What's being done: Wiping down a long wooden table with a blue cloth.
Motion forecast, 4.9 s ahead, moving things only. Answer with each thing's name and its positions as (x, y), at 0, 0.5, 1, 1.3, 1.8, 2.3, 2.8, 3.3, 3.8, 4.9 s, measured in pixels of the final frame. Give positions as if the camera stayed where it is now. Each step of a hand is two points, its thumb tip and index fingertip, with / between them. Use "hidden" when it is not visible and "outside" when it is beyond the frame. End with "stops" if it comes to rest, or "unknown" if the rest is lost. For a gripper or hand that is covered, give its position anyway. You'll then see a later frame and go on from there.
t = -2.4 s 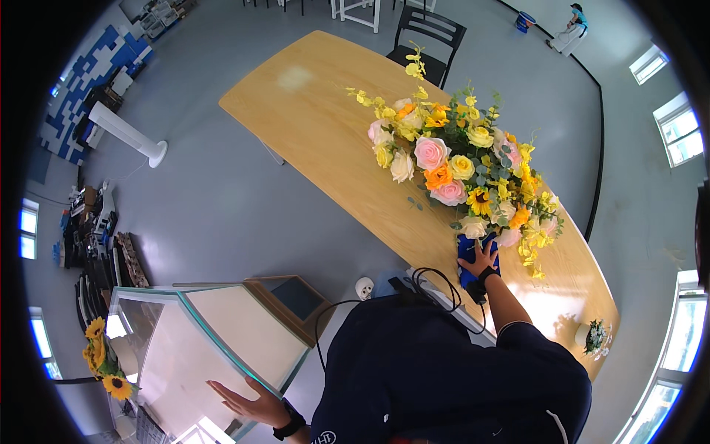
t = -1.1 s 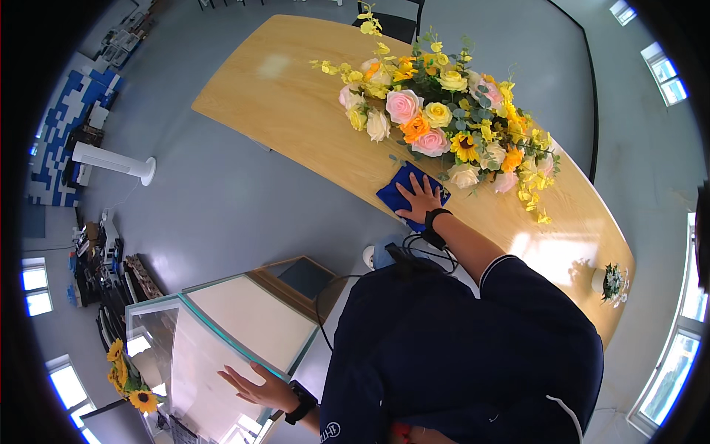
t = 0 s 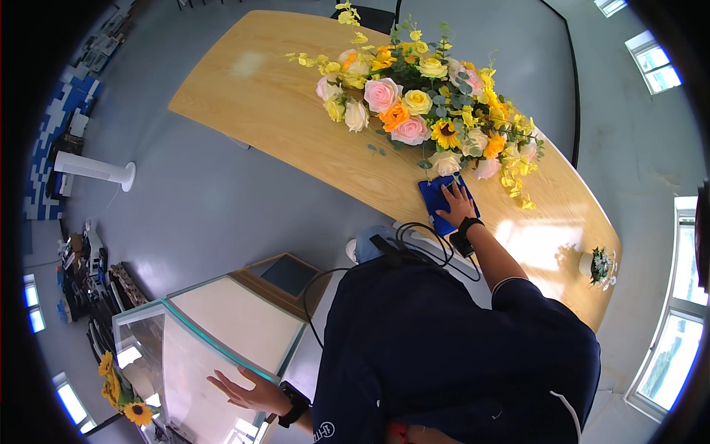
blue cloth: (448, 203) (435, 198) (421, 192) (409, 187) (395, 182) (371, 168) (330, 149) (291, 134) hidden (244, 116)
left hand: (237, 367)/(215, 372) (238, 369)/(218, 372) (242, 370)/(220, 370) (244, 369)/(221, 369) (248, 367)/(222, 369) (250, 369)/(223, 371) (253, 370)/(228, 378) (260, 373)/(235, 383) (268, 386)/(247, 392) (184, 305)/(172, 311)

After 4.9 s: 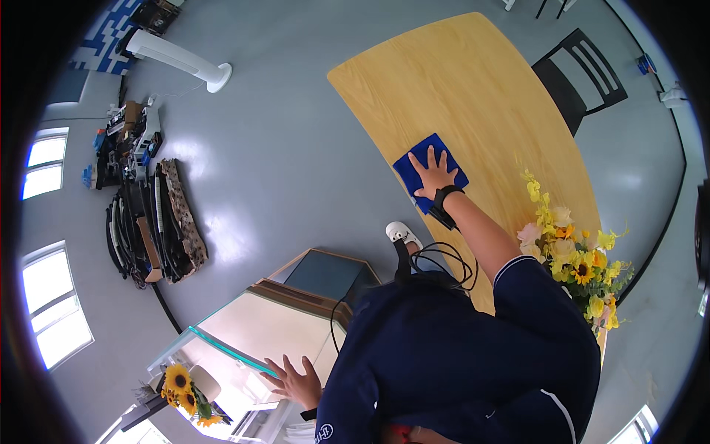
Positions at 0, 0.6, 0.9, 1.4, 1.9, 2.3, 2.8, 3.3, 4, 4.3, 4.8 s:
blue cloth: (430, 172) (430, 171) (427, 167) (421, 158) (400, 127) (379, 97) (374, 82) (377, 88) (381, 96) (386, 93) (407, 82)
left hand: (301, 360)/(281, 356) (304, 357)/(284, 353) (287, 329)/(269, 322) (267, 203)/(263, 188) (239, 216)/(239, 212) (254, 226)/(252, 222) (244, 184)/(243, 177) (252, 234)/(255, 236) (222, 153)/(227, 155) (229, 148)/(233, 151) (251, 87)/(253, 91)

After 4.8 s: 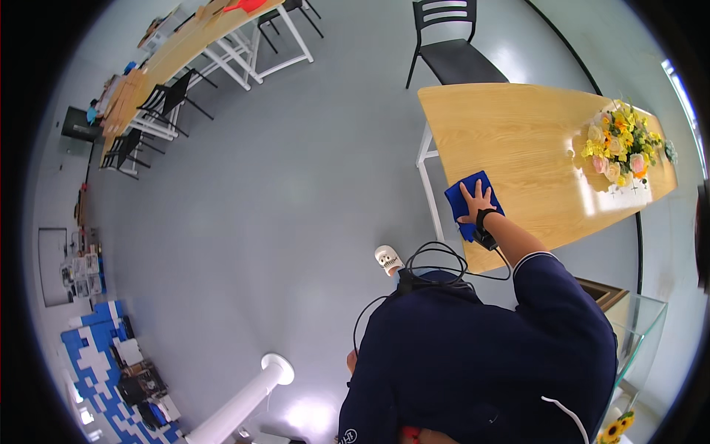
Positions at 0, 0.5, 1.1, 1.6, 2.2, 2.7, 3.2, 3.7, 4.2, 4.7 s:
blue cloth: (474, 203) (473, 202) (470, 186) (466, 173) (441, 118) (469, 171) (492, 228) (505, 235) (502, 141) (485, 116)
left hand: (355, 349)/(358, 348) (318, 284)/(320, 283) (292, 199)/(295, 199) (291, 190)/(293, 192) (299, 136)/(301, 139) (289, 172)/(291, 176) (282, 193)/(285, 196) (286, 192)/(287, 195) (291, 181)/(293, 187) (300, 200)/(300, 205)

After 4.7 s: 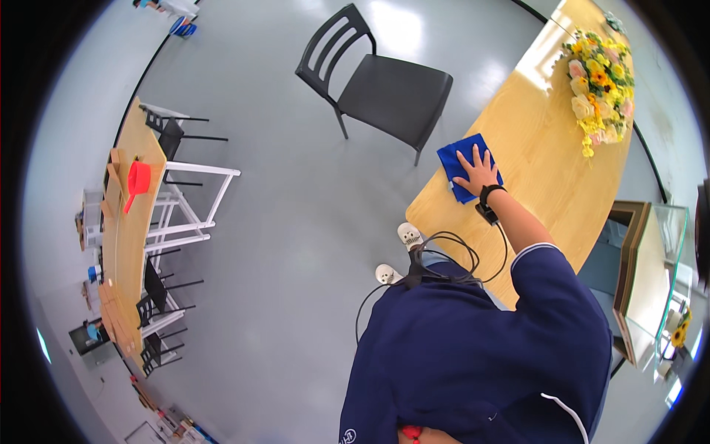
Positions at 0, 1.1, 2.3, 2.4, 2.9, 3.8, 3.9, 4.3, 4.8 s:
blue cloth: (469, 168) (567, 220) (442, 201) (437, 205) (390, 178) (335, 171) (319, 173) (318, 177) (325, 83)
left hand: (357, 341)/(359, 340) (356, 303)/(352, 300) (294, 305)/(297, 303) (294, 301)/(298, 300) (281, 287)/(285, 286) (204, 203)/(208, 204) (202, 180)/(205, 181) (217, 124)/(221, 126) (222, 107)/(225, 110)
right hand: (457, 180)/(459, 153) (559, 209)/(574, 210) (445, 219)/(447, 203) (439, 217)/(441, 209) (386, 174)/(390, 174) (333, 167)/(337, 165) (320, 169)/(325, 165) (321, 174)/(323, 172) (324, 83)/(333, 79)

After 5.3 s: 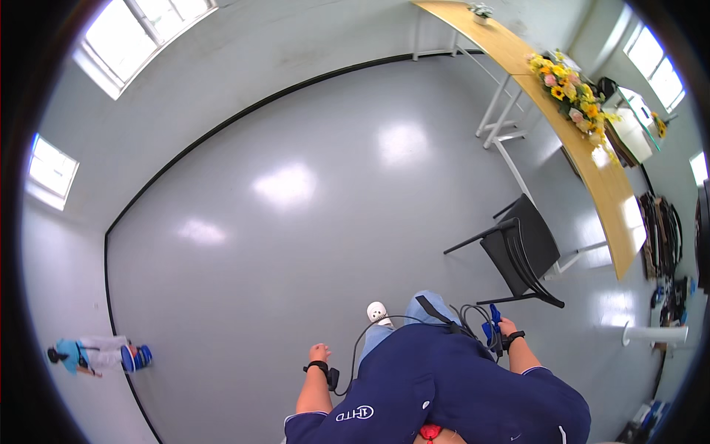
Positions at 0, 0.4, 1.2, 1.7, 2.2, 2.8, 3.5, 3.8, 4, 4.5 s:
blue cloth: (493, 329) (483, 249) (524, 266) (528, 233) (573, 204) (513, 243) (591, 240) (591, 188) stops
left hand: (321, 342)/(324, 344) (331, 266)/(331, 267) (364, 135)/(364, 138) (403, 114)/(402, 118) (445, 101)/(442, 105) (518, 104)/(520, 106) (521, 108)/(524, 104) (523, 112)/(521, 105) (526, 114)/(520, 103) (530, 119)/(521, 100)
right hand: (496, 324)/(495, 319) (491, 255)/(489, 242) (527, 273)/(528, 271) (537, 241)/(538, 238) (578, 213)/(576, 209) (518, 243)/(516, 245) (586, 228)/(587, 237) (580, 185)/(586, 188) (585, 184)/(591, 190) (582, 178)/(592, 180)

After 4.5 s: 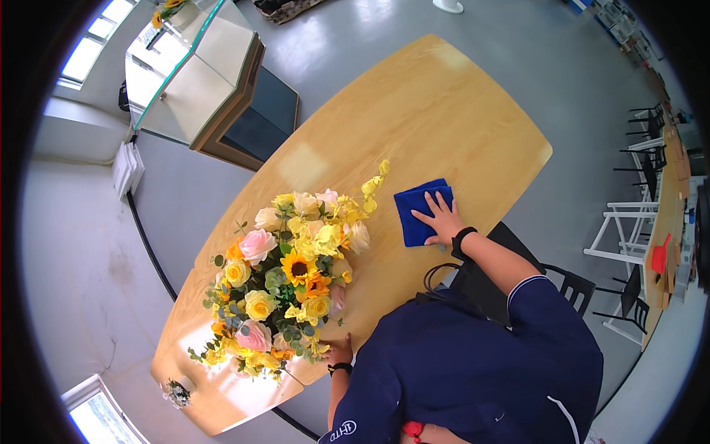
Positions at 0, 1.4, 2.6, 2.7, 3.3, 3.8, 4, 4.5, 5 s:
blue cloth: (425, 212) (488, 188) (344, 319) (346, 316) (431, 224) (390, 262) (374, 277) (323, 337) (323, 338)
left hand: (350, 334)/(317, 344) (341, 332)/(309, 340) (348, 377)/(345, 373) (350, 371)/(346, 366) (358, 347)/(357, 344) (351, 377)/(352, 373) (354, 393)/(356, 389) (355, 404)/(356, 400) (324, 381)/(319, 376)
right hand: (427, 242)/(414, 211) (469, 200)/(491, 179) (358, 339)/(338, 322) (363, 334)/(343, 317) (426, 249)/(427, 218) unknown

